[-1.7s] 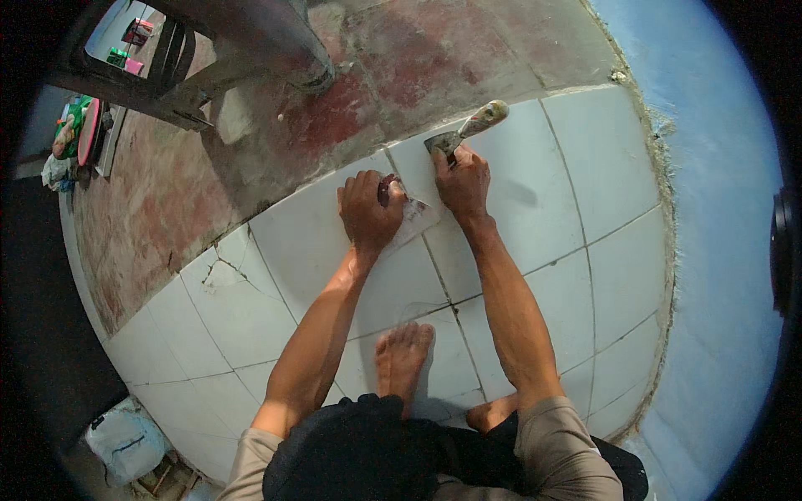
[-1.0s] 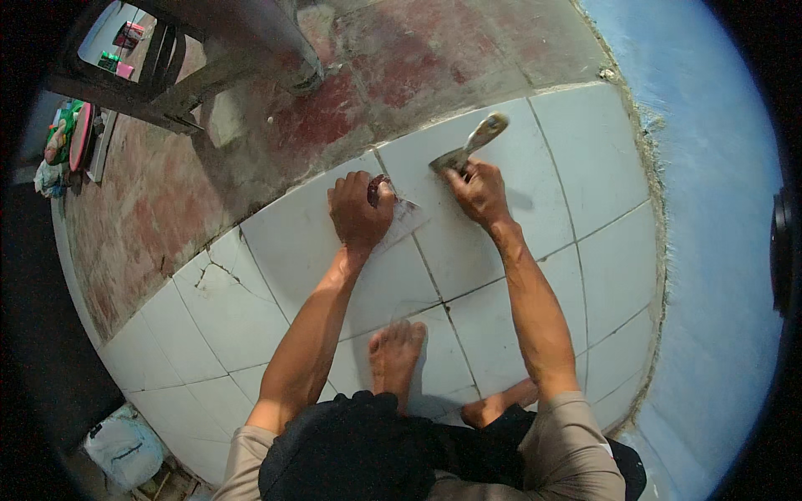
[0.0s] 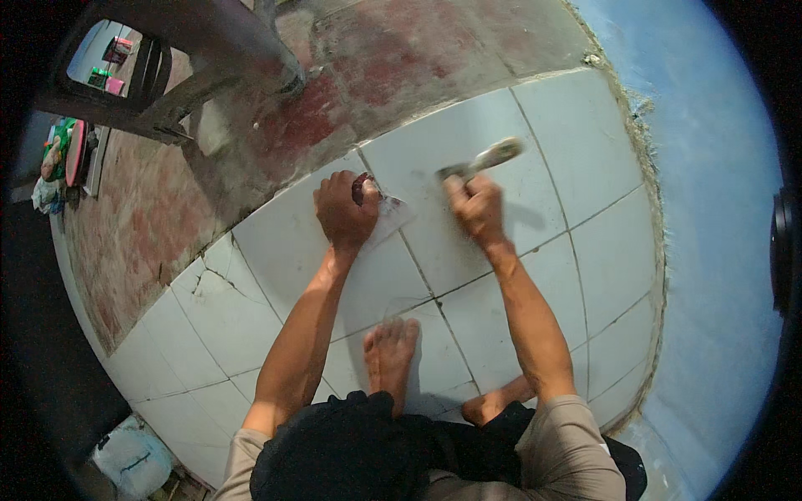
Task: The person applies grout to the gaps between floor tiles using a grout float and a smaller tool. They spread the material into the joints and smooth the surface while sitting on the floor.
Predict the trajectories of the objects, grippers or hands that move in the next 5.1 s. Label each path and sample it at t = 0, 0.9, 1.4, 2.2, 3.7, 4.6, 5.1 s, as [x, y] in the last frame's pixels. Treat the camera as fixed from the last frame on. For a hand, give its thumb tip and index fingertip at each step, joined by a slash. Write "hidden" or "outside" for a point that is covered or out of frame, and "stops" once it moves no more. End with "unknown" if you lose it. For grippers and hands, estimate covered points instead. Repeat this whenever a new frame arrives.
metal putty knife with wooden handle: [479, 163] [415, 170] [406, 163] [486, 178] [524, 120] [536, 81] [607, 136]
clear plastic grout spreader with dark red grip: [382, 207] [376, 214] [366, 217] stops
right hand: [458, 176]/[467, 189] [408, 180]/[414, 184] [399, 184]/[407, 184] [467, 191]/[472, 201] [503, 133]/[507, 147] [513, 92]/[518, 109] [577, 130]/[577, 136]

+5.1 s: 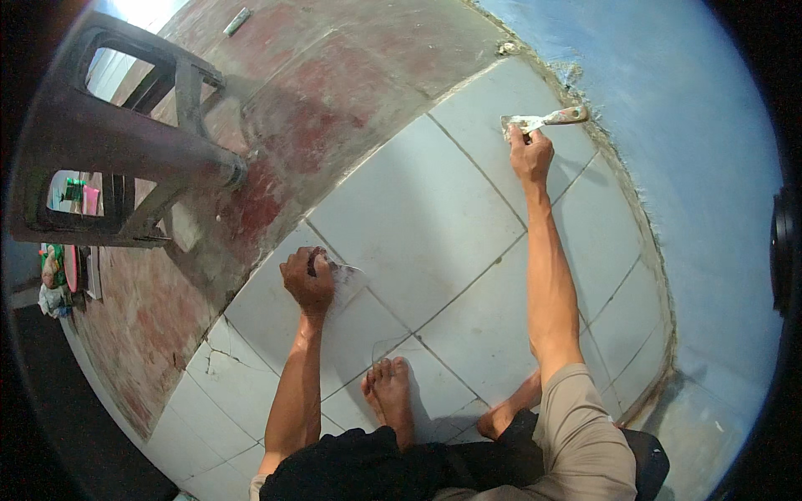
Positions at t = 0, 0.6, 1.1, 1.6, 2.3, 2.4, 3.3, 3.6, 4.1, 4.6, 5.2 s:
metal putty knife with wooden handle: [541, 120] [527, 168] [520, 175] [510, 174] [515, 208] [465, 251] [577, 200] [554, 208] [475, 277] [505, 246] [484, 236]
right hand: [509, 126]/[513, 131] [500, 187]/[502, 193] [490, 195]/[494, 205] [474, 202]/[484, 216] [483, 233]/[494, 245] [465, 251]/[476, 258] [545, 214]/[544, 215] [522, 219]/[523, 224] [461, 282]/[468, 290] [468, 263]/[473, 275] [449, 255]/[460, 268]

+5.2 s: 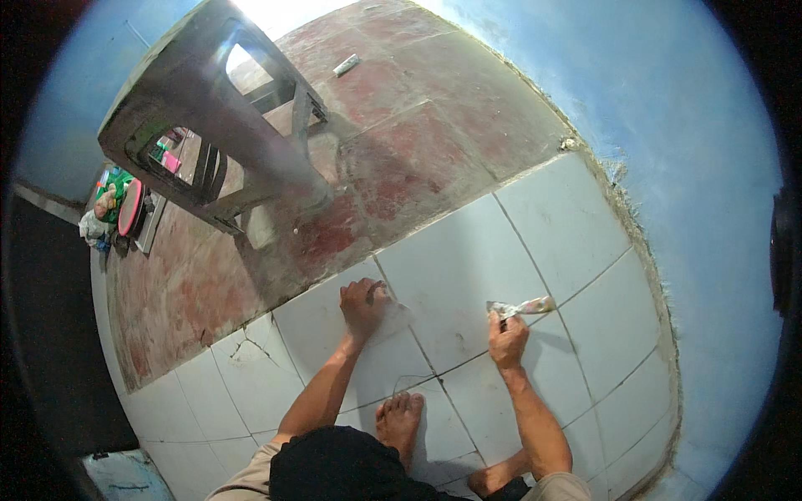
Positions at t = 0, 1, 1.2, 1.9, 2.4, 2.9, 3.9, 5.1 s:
metal putty knife with wooden handle: [519, 308] [446, 304] [459, 293] [453, 309] [462, 304] [490, 287] [485, 273] [469, 251]
clear plastic grout spreader with dark red grip: [388, 309] [370, 318] [349, 327] [361, 324] stops
left hand: [380, 290]/[378, 287] [371, 293]/[361, 292] [348, 300]/[338, 293] [345, 294]/[337, 282] [345, 295]/[340, 286] stops
right hand: [486, 318]/[492, 332] [445, 312]/[454, 316] [437, 318]/[447, 322] [448, 316]/[455, 317] [445, 315]/[449, 314] [455, 300]/[462, 304] [459, 286]/[468, 292] [452, 271]/[463, 280]

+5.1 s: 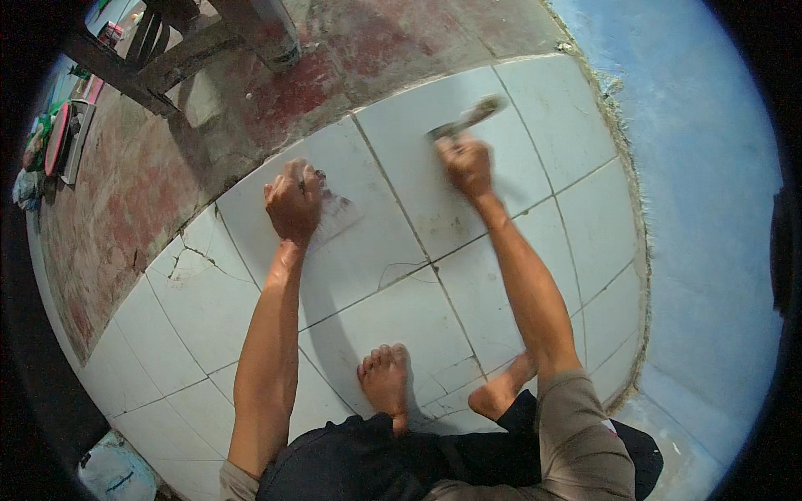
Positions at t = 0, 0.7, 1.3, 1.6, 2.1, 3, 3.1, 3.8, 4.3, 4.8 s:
metal putty knife with wooden handle: [465, 121] [554, 137] [497, 203] [502, 183] [524, 190] [481, 241] [488, 236] [522, 229] [507, 218] [502, 221]
right hand: [443, 142]/[455, 154] [516, 140]/[517, 152] [495, 202]/[502, 219] [478, 199]/[485, 207] [494, 203]/[495, 212] [457, 246]/[461, 248] [458, 243]/[461, 244] [482, 232]/[485, 235] [462, 226]/[466, 233] [456, 227]/[461, 236]

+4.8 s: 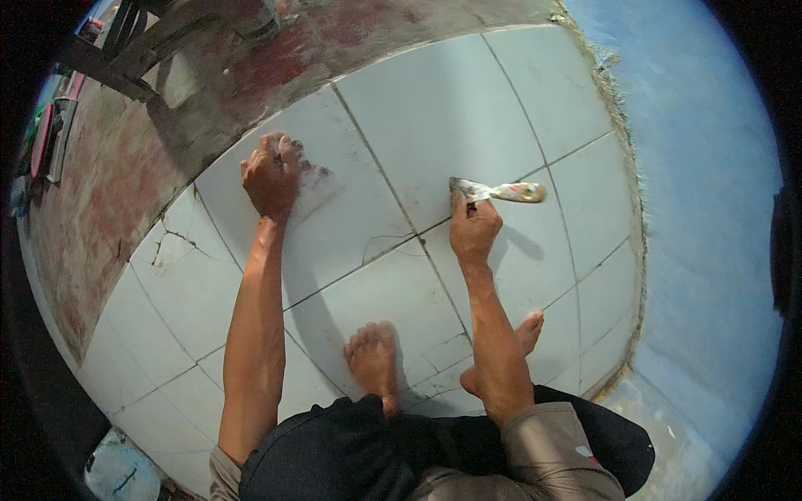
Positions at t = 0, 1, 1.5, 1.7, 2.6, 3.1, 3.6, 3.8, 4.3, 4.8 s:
metal putty knife with wooden handle: [494, 192] [481, 165] [474, 167] [456, 165] [586, 191] [583, 192] [579, 179] [576, 171] [551, 184] [528, 167]
clear plastic grout spreader with dark red grip: [309, 177] [312, 177] [313, 176] [305, 178] [297, 180] [293, 175] [295, 176] [296, 176] [306, 179] [310, 249]
left hand: [287, 139]/[283, 136] [288, 139]/[283, 135] [289, 138]/[285, 134] [283, 140]/[279, 134] [276, 141]/[274, 135] [272, 141]/[271, 136] [276, 141]/[272, 136] [276, 144]/[274, 142] [285, 143]/[280, 141] [302, 201]/[289, 183]
right hand: [445, 197]/[450, 207] [449, 174]/[454, 182] [425, 184]/[431, 191] [424, 178]/[430, 182] [560, 194]/[557, 198] [556, 190]/[554, 195] [550, 181]/[548, 182] [550, 181]/[549, 183] [536, 189]/[536, 191] [517, 178]/[514, 182]

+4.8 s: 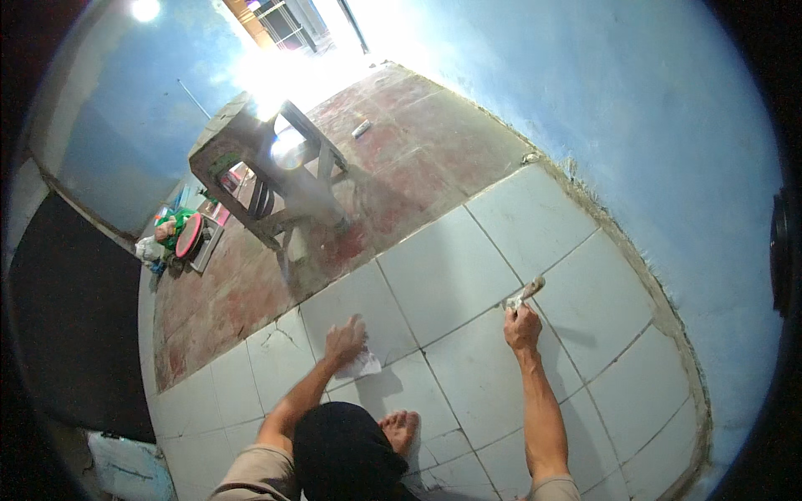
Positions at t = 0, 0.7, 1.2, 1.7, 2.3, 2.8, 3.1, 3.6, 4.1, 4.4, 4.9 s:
metal putty knife with wooden handle: [524, 294] [546, 286] [545, 296] [544, 298] [522, 307] [510, 313] [496, 320] [474, 332] [458, 339] [472, 331] [457, 340]
clear plastic grout spreader with dark red grip: [362, 359] [394, 307] [399, 332] [411, 331] stops
left hand: [358, 327]/[355, 318] [409, 293]/[398, 284] [416, 319]/[419, 282] [427, 323]/[427, 278] stops
right hand: [514, 306]/[516, 310] [521, 302]/[524, 310] [518, 309]/[523, 314] [517, 311]/[523, 314] [499, 320]/[503, 326] [486, 325]/[492, 333] [480, 330]/[487, 339] [460, 344]/[468, 348] [449, 350]/[456, 352] [450, 349]/[456, 351] [448, 352]/[457, 358]

